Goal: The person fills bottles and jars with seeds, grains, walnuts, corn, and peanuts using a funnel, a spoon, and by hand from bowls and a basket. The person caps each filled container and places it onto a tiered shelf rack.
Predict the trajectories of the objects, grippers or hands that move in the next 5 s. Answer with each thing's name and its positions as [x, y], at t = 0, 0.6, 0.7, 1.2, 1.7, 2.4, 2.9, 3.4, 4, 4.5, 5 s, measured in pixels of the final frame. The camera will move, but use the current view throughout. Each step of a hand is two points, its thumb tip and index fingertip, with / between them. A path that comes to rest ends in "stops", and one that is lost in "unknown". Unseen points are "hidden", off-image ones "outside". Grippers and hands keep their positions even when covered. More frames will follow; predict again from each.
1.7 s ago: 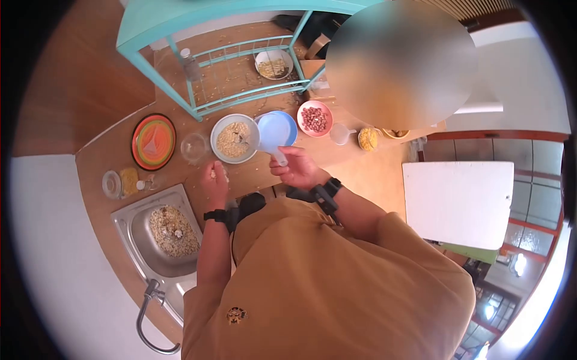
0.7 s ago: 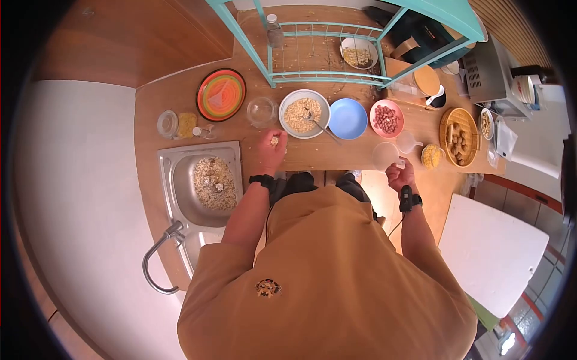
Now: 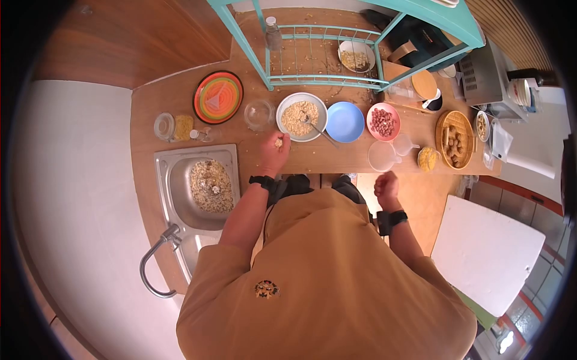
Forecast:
small clear bottle filled with oats: [279, 145] [292, 142] [293, 141] [296, 140] [296, 139] [292, 138] [268, 155] [271, 156] [275, 155] stops
white bottle cap: hidden [291, 155] [292, 154] [293, 149] [292, 147] [292, 155] hidden hidden [270, 162] [272, 155] [276, 160]
left hand: [288, 135]/[285, 138] [300, 127]/[296, 132] [303, 126]/[298, 132] [309, 127]/[302, 123] [307, 127]/[303, 129] [304, 133]/[298, 122] [276, 158]/[262, 147] [274, 164]/[263, 158] [271, 162]/[266, 154] [273, 164]/[267, 155] [275, 166]/[272, 157]
right hand: [385, 171]/[379, 180] [294, 160]/[300, 147] [290, 158]/[297, 145] [286, 154]/[298, 146] [284, 154]/[295, 150] [286, 157]/[296, 140] [270, 164]/[270, 145] [271, 164]/[272, 145] [275, 161]/[272, 143] stops

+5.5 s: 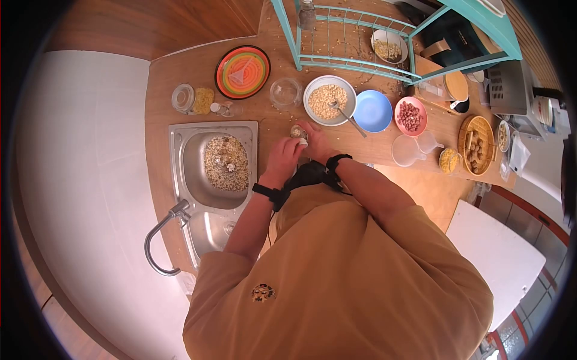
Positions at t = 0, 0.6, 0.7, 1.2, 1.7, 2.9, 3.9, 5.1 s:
small clear bottle filled with oats: [298, 134] [298, 134] [299, 134] [297, 137] [297, 136] [308, 31] stops
white bottle cap: [303, 142] [299, 134] [299, 134] [298, 132] [297, 131] [305, 17] [309, 17] [310, 15]
left hand: [303, 149]/[299, 141] [296, 135]/[292, 131] [294, 133]/[290, 130] [299, 139]/[297, 127] [300, 140]/[297, 121] [273, 38]/[283, 39] [291, 36]/[297, 33] [225, 113]/[225, 114]
right hand: [298, 142]/[297, 124] [298, 142]/[298, 123] [298, 142]/[298, 123] [299, 142]/[299, 123] [299, 140]/[299, 121] [301, 39]/[313, 24] [301, 38]/[312, 23] [354, 137]/[357, 133]

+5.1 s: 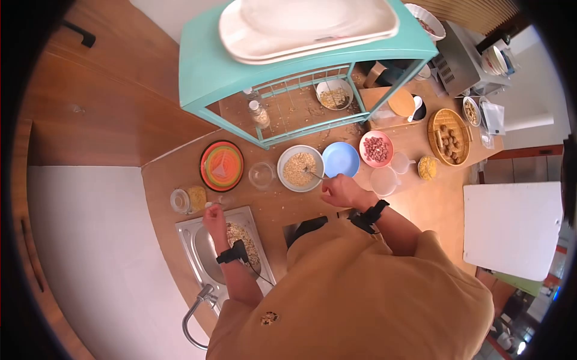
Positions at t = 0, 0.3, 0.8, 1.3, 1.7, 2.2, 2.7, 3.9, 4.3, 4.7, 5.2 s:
large translucent plastic funnel: [383, 181] [383, 181] [383, 181] [383, 181] [383, 181] [383, 181] [383, 181] [383, 182] [418, 154] [291, 177] [294, 209]
small clear bottle: [219, 201] [219, 201] [219, 201] [229, 220] [314, 219] [364, 211] [362, 219] [285, 212] [289, 209] [286, 210] hidden
white bottle cap: [209, 206] [209, 206] [209, 206] [213, 229] [296, 224] [361, 219] [370, 249] hidden hidden hidden hidden
left hand: [219, 208]/[219, 208] [230, 215]/[227, 215] [213, 208]/[201, 207] [223, 231]/[213, 224] [312, 236]/[299, 214] [373, 232]/[369, 212] [377, 247]/[365, 232] [294, 213]/[289, 206] [297, 211]/[287, 205] [291, 213]/[278, 204] [294, 215]/[287, 202]
right hand: [326, 196]/[328, 191] [344, 201]/[346, 193] [363, 205]/[366, 199] [341, 217]/[340, 203] [323, 239]/[318, 216] [377, 235]/[376, 215] [372, 244]/[372, 222] [390, 183]/[395, 180] [412, 191]/[402, 191] [291, 212]/[289, 208] [288, 218]/[285, 210]

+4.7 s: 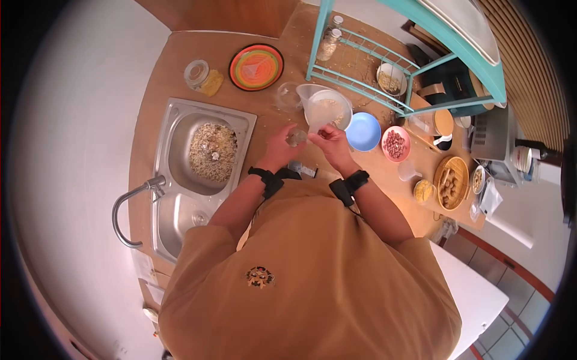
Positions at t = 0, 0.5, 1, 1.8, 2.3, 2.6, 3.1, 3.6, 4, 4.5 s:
large translucent plastic funnel: [322, 112] [301, 143] [302, 141] [298, 135] [299, 132] [302, 133] [306, 132] [305, 131] [298, 131] [297, 131]
long metal spoon: [341, 131] [341, 131] [341, 131] [343, 128] [357, 125] [366, 120] [337, 128] [370, 113] [353, 121] [344, 130]
left hand: [304, 141]/[297, 126] [303, 146]/[304, 131] [304, 140]/[303, 127] [304, 140]/[304, 127] [308, 139]/[307, 126] [304, 138]/[303, 126] [303, 138]/[300, 129] [303, 142]/[302, 132] [306, 147]/[306, 136] [306, 149]/[307, 138]
right hand: [311, 138]/[310, 133] [300, 144]/[302, 135] [351, 135]/[363, 130] [355, 137]/[351, 142] [372, 137]/[368, 142] [384, 135]/[379, 141] [369, 144]/[369, 147] [383, 135]/[380, 136] [363, 133]/[363, 133] [355, 139]/[352, 143]

